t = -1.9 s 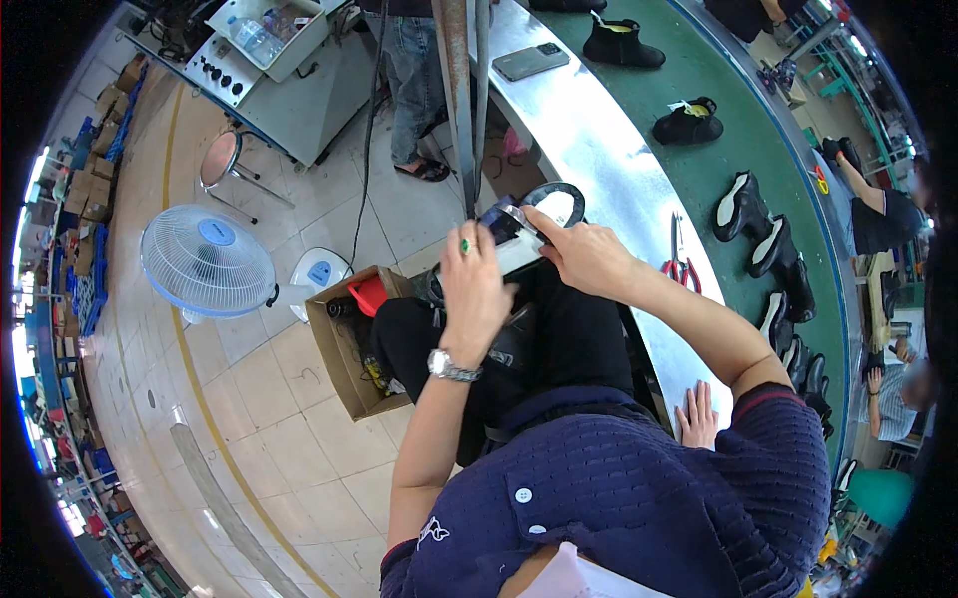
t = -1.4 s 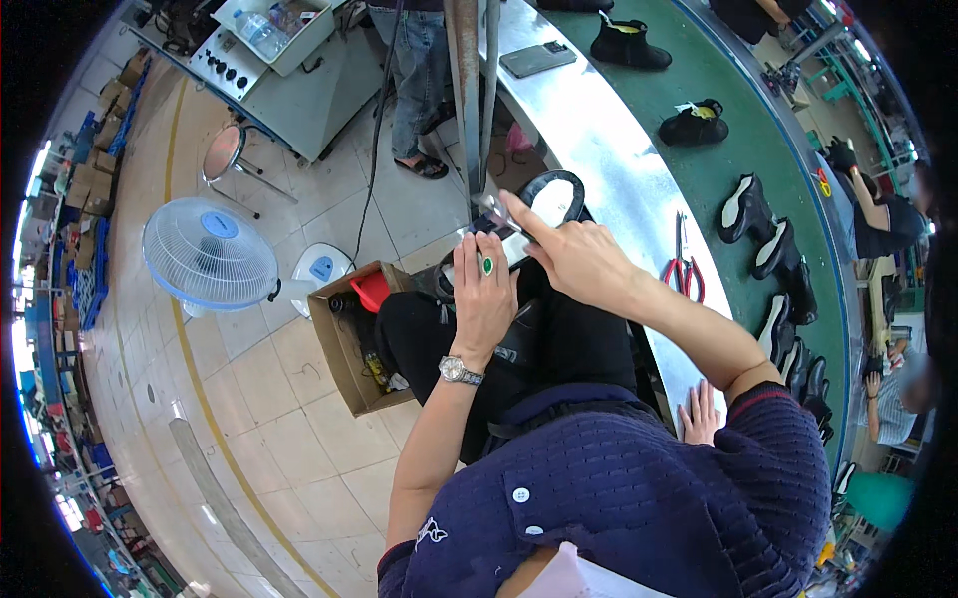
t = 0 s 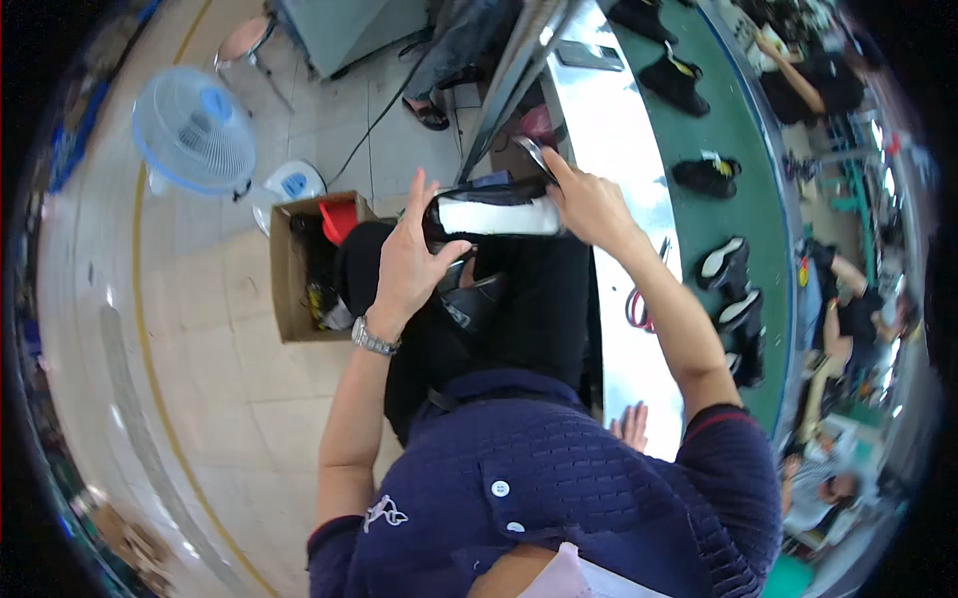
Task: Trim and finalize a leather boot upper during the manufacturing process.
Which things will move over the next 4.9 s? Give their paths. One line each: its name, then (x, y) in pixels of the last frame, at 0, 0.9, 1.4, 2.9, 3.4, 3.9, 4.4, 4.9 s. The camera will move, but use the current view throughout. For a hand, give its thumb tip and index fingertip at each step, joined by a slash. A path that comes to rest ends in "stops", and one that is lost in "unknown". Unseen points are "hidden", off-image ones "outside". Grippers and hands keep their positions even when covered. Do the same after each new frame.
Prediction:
black leather boot with white insole: (494, 214) (476, 276) (474, 278) (469, 278) (470, 278) (469, 281) (473, 282) (465, 280)
green-handled lasting pliers: (545, 164) (483, 315) (491, 300) (479, 318) (442, 324) (451, 303) (460, 371) (438, 310)
left hand: (470, 252)/(419, 171) (453, 326)/(436, 287) (451, 272)/(439, 243) (416, 308)/(437, 278) (456, 318)/(432, 271) (435, 323)/(427, 287) (485, 360)/(484, 336) (486, 372)/(484, 339)
right hand: (553, 190)/(547, 149) (511, 337)/(467, 298) (515, 326)/(476, 274) (514, 318)/(438, 339) (487, 334)/(419, 299) (487, 310)/(428, 275) (487, 372)/(425, 393) (481, 320)/(409, 308)

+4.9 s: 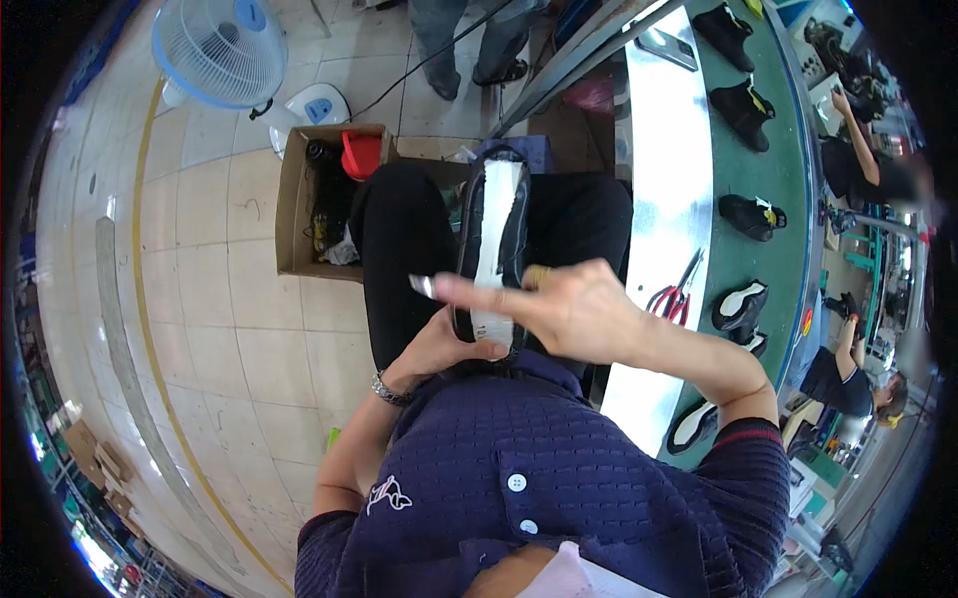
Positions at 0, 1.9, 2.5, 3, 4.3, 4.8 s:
black leather boot with white insole: (494, 251) (766, 272) (750, 259) stops
black leather boot with white insole: (751, 215) (751, 215) (761, 228) (554, 252) (497, 243) (501, 237)
green-handled lasting pliers: (479, 296) (672, 233) (672, 233) (672, 233) (554, 219) (551, 214)
left hand: (502, 356)/(504, 320) (539, 293)/(531, 278) (530, 294)/(531, 270) (516, 315)/(517, 213) (484, 194)/(468, 153) (482, 160)/(490, 145)
right hand: (516, 308)/(444, 286) (740, 242)/(756, 244) (801, 234)/(796, 248) (618, 175)/(615, 193) (567, 245)/(556, 188) (557, 233)/(552, 179)

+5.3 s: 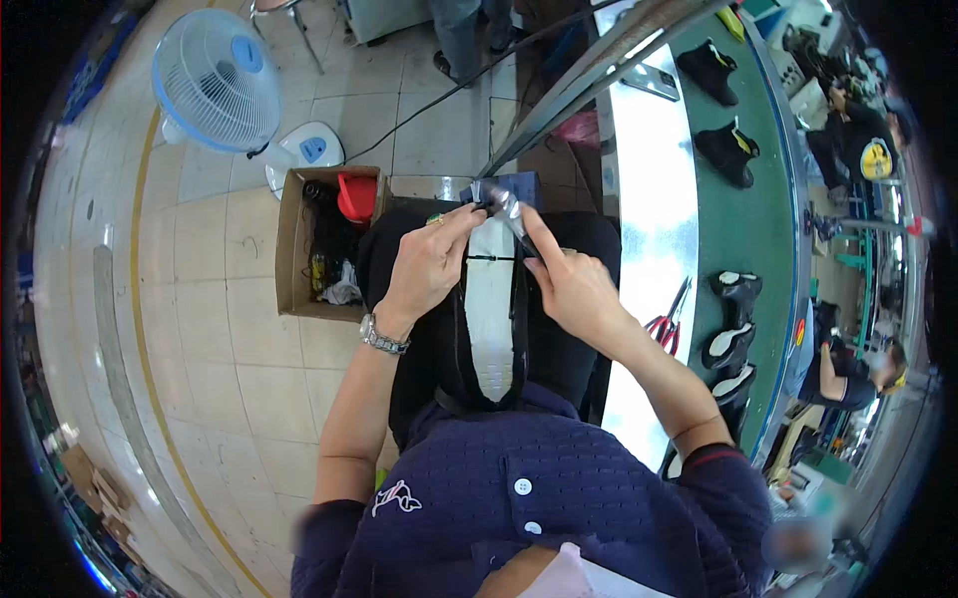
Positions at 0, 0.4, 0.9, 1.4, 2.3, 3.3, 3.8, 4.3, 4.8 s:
black leather boot with white insole: (491, 303) (487, 304) (488, 305) (482, 306) (480, 302) (494, 298) (494, 298) (529, 257) (555, 211)
green-handled lasting pliers: (524, 236) (521, 230) (600, 221) (638, 264) (638, 264) (638, 264) (638, 243) (671, 262) (628, 275)
red-handled scissors: (669, 323) (669, 323) (669, 323) (662, 329) (534, 350) (653, 325) stops
thin black binding string: (491, 257) (486, 257) (487, 254) (471, 255) (478, 250) (401, 217) hidden hidden hidden
left hand: (468, 231)/(480, 216) (466, 223)/(473, 209) (462, 227)/(477, 196) (440, 240)/(479, 207) (474, 272)/(445, 228) (352, 201)/(356, 189) (326, 238)/(303, 213) (577, 271)/(577, 236) (570, 189)/(562, 177)
right hand: (533, 262)/(527, 205) (538, 258)/(530, 195) (588, 253)/(607, 205) (644, 334)/(666, 327) (536, 346)/(518, 385) (608, 320)/(622, 302) (622, 242)/(648, 235) (674, 251)/(675, 240) (637, 282)/(631, 247)

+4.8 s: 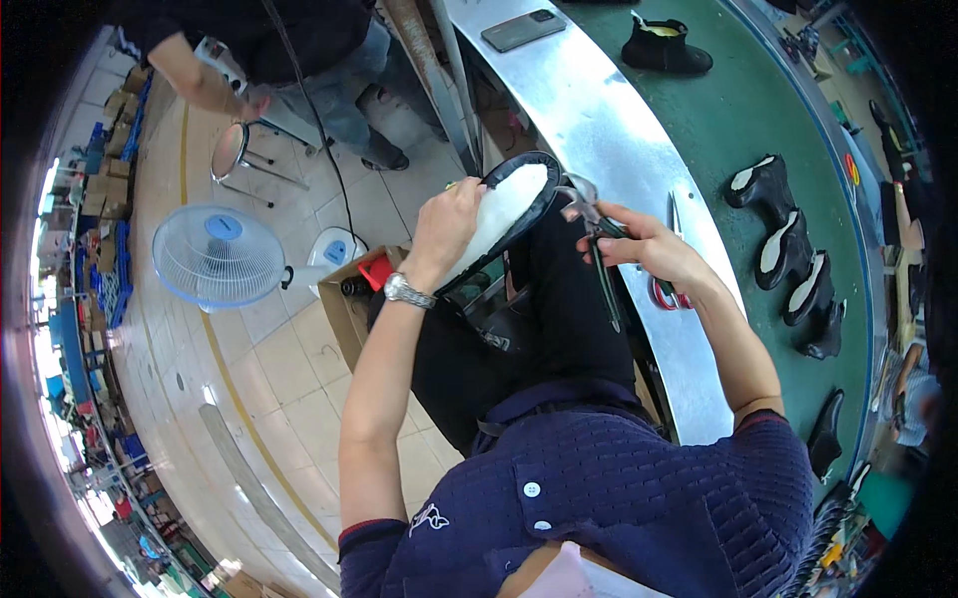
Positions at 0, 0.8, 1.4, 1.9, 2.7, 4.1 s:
black leather boot with white insole: (498, 218) (503, 238) (484, 236) (484, 235) (492, 231) (475, 220)
green-handled lasting pliers: (599, 236) (546, 241) (526, 178) (538, 175) (530, 185) (467, 215)
left hand: (491, 194)/(485, 186) (521, 272)/(493, 210) (516, 255)/(487, 211) (518, 247)/(491, 207) (524, 237)/(499, 205) (452, 264)/(432, 229)
right hand: (603, 241)/(587, 206) (554, 265)/(538, 214) (539, 199)/(519, 155) (546, 197)/(528, 153) (540, 204)/(516, 162) (487, 235)/(451, 185)

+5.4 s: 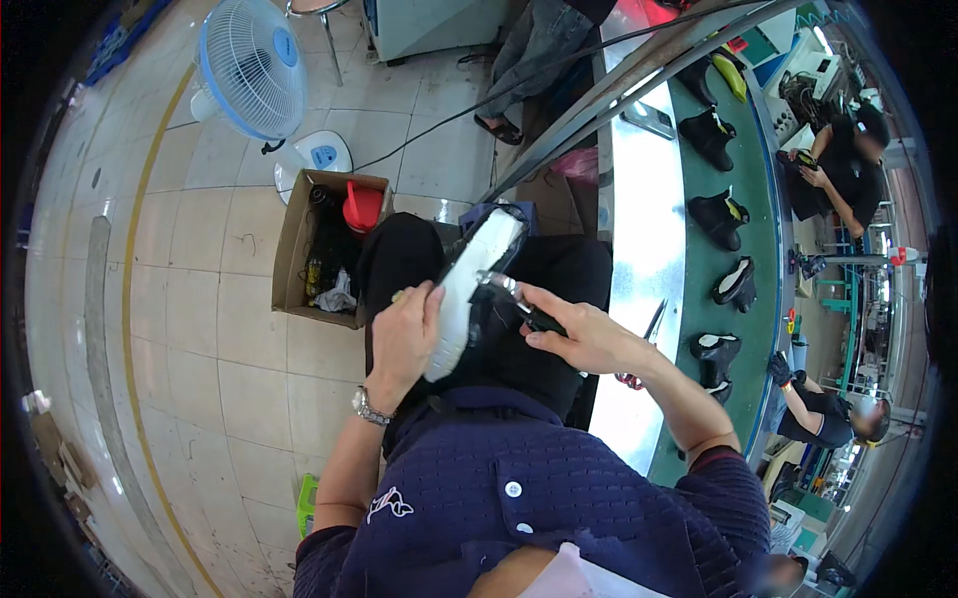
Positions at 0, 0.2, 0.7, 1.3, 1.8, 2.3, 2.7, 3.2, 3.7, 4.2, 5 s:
black leather boot with white insole: (473, 292) (484, 298) (492, 300) (487, 298) (486, 299) (487, 300) (491, 294) (494, 296) (490, 293) (489, 298) (506, 297)
green-handled lasting pliers: (527, 306) (500, 315) (512, 325) (497, 233) (493, 266) (485, 290) (509, 335) (489, 320) (485, 321) (516, 233) (635, 295)
left hand: (438, 294)/(430, 288) (458, 317)/(449, 302) (469, 269)/(481, 260) (488, 270)/(478, 242) (487, 296)/(473, 258) (479, 331)/(472, 279) (448, 310)/(466, 290) (476, 325)/(455, 279) (476, 334)/(451, 289) (492, 281)/(476, 251) (499, 358)/(477, 250)
right hand: (532, 332)/(518, 281) (525, 346)/(493, 296) (523, 354)/(499, 306) (531, 252)/(490, 206) (514, 288)/(480, 242) (500, 315)/(469, 262) (541, 342)/(470, 343) (515, 339)/(468, 294) (510, 338)/(463, 297) (512, 253)/(483, 203) (629, 316)/(641, 290)

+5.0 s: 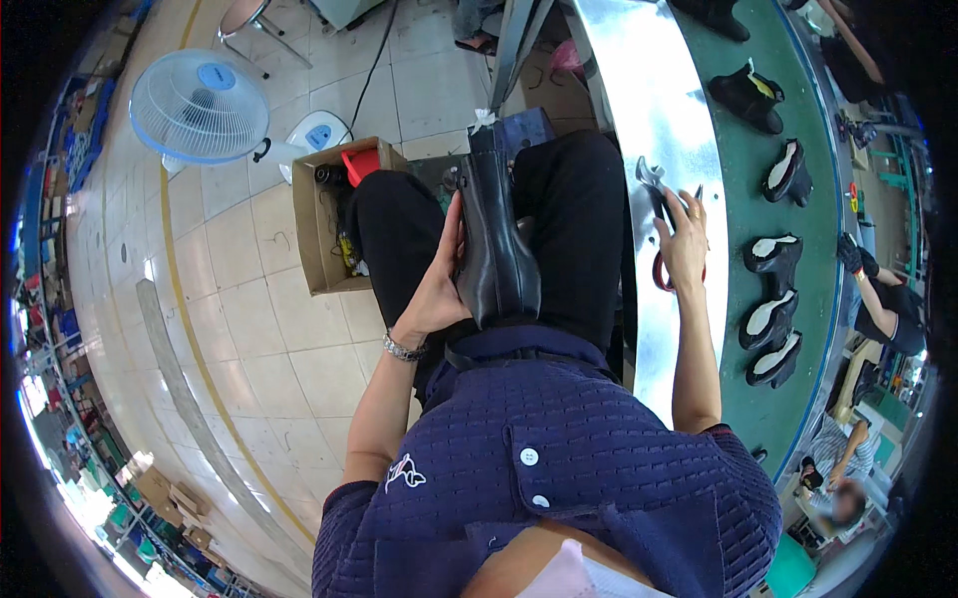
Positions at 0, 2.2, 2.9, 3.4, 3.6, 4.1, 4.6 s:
black leather boot with white insole: (747, 99) (777, 194) (467, 228) (446, 243) (473, 235) (480, 229) (479, 229)
green-handled lasting pliers: (659, 199) hidden (683, 223) (658, 194) (629, 184) (510, 179) (490, 135)
left hand: (501, 308)/(452, 198) (573, 267)/(567, 195) (479, 312)/(438, 207) (430, 215)/(439, 213) (462, 207)/(456, 196) (437, 162)/(436, 142) (431, 171)/(440, 146)
right hand: (662, 221)/(669, 189) (834, 158)/(829, 158) (624, 167)/(643, 143) (664, 196)/(670, 184) (622, 194)/(630, 159) (513, 196)/(501, 146) (530, 164)/(496, 102)

